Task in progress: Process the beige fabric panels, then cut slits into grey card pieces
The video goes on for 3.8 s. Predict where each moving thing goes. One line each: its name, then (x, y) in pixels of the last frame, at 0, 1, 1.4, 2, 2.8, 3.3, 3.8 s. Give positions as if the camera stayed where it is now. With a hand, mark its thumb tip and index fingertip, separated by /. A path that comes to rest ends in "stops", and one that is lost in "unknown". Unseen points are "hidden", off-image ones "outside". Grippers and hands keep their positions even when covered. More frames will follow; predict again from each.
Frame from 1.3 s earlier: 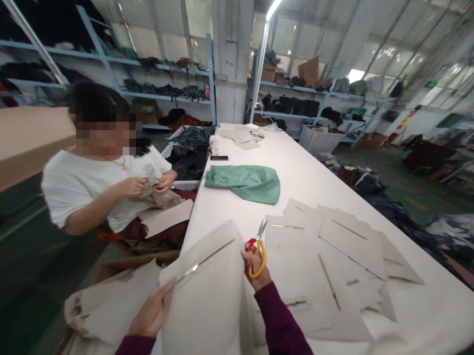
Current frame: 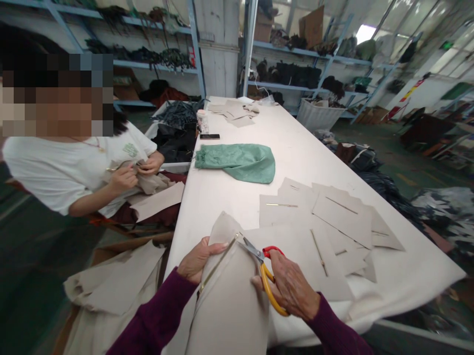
beige fabric panel with zipper: (230, 294) (234, 294) (234, 297) (220, 313) (215, 308) (217, 309) (212, 308)
red and yellow scissors: (265, 266) (264, 262) (261, 268) (264, 273) (258, 275) stops
left hand: (231, 246)/(234, 240) (237, 251)/(238, 247) (238, 252)/(239, 248) (235, 253)/(230, 248) (231, 253)/(223, 248) (230, 254)/(226, 247) (226, 252)/(219, 245)
right hand: (255, 278)/(265, 266) (257, 271)/(269, 263) (255, 281)/(265, 268) (259, 283)/(265, 283) (251, 289)/(256, 288) (250, 286)/(259, 289) (252, 286)/(259, 295)

